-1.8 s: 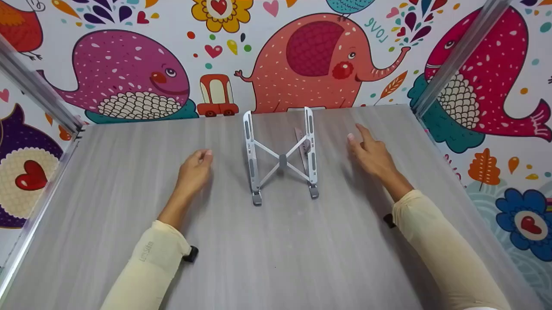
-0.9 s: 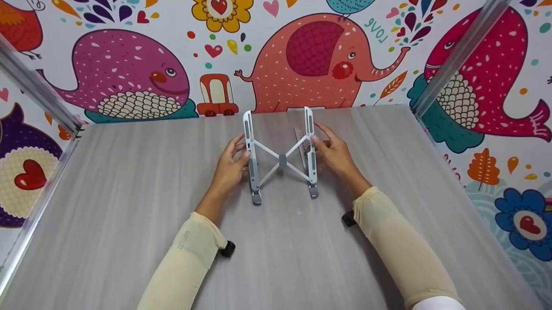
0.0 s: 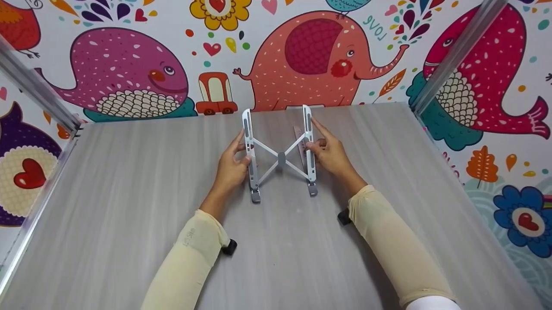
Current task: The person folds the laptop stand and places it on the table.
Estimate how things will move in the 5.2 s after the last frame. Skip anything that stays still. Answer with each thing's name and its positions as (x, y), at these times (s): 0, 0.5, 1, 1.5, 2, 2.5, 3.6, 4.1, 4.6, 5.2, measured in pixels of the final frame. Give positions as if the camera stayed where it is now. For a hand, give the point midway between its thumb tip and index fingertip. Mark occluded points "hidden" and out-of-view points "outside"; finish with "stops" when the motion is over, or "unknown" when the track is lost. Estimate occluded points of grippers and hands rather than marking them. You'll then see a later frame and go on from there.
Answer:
left hand: (247, 145) (247, 148) (249, 151) (251, 150) (254, 150) (260, 150) (267, 148) (270, 147) (274, 147) (278, 146)
right hand: (309, 136) (309, 138) (309, 141) (308, 141) (306, 141) (305, 141) (297, 141) (294, 141) (291, 141) (289, 140)

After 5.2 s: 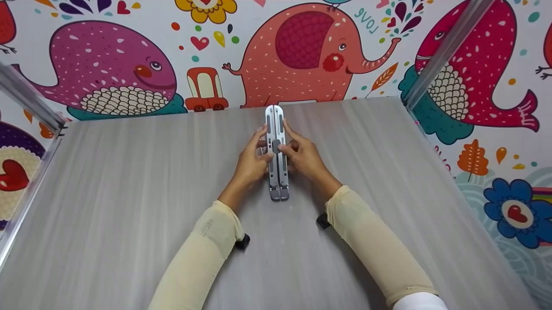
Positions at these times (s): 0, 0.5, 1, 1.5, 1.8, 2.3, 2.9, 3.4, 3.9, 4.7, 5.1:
silver folding laptop stand: (276, 147) (276, 147) (273, 147) (273, 147) (274, 146) (274, 146) (273, 146) (273, 148) (271, 151) (268, 157) (268, 157)
left hand: (270, 143) (270, 142) (266, 148) (275, 178) (274, 174) (270, 171) (275, 173) (275, 176) (267, 180) (254, 179) (252, 178)
right hand: (281, 136) (280, 136) (279, 137) (274, 118) (267, 111) (265, 116) (265, 116) (267, 118) (272, 120) (282, 129) (283, 130)

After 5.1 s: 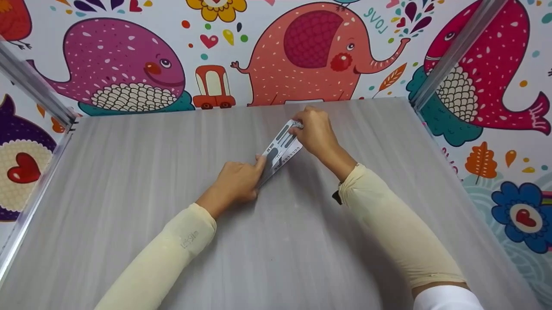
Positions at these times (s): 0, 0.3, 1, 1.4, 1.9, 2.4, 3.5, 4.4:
left hand: (258, 176) (258, 175) (245, 194) (244, 196) (243, 199) (239, 188) (235, 162) (257, 158)
right hand: (290, 128) (289, 128) (292, 136) (291, 152) (292, 153) (300, 162) (308, 174) (305, 166)

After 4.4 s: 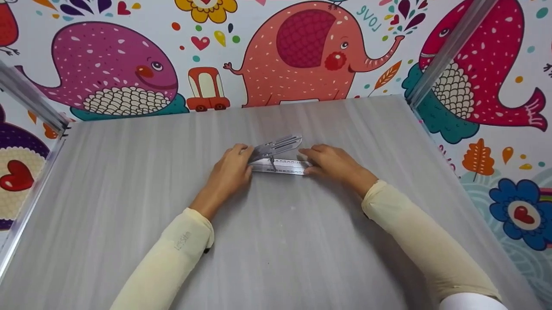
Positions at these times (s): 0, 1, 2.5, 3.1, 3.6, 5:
left hand: (252, 160) (256, 154) (263, 149) (269, 147) (272, 147) (267, 165)
right hand: (301, 167) (298, 179) (283, 204) (278, 206) (276, 208) (287, 156)

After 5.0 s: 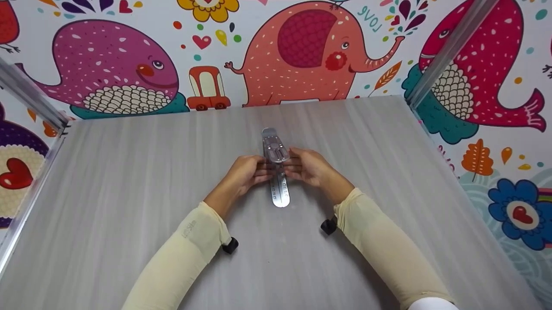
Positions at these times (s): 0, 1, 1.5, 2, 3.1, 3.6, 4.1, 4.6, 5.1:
left hand: (267, 164) (268, 162) (266, 154) (265, 155) (275, 176) (278, 196) (278, 190) stops
right hand: (287, 155) (282, 158) (282, 150) (278, 156) (278, 175) (281, 196) (281, 191) stops

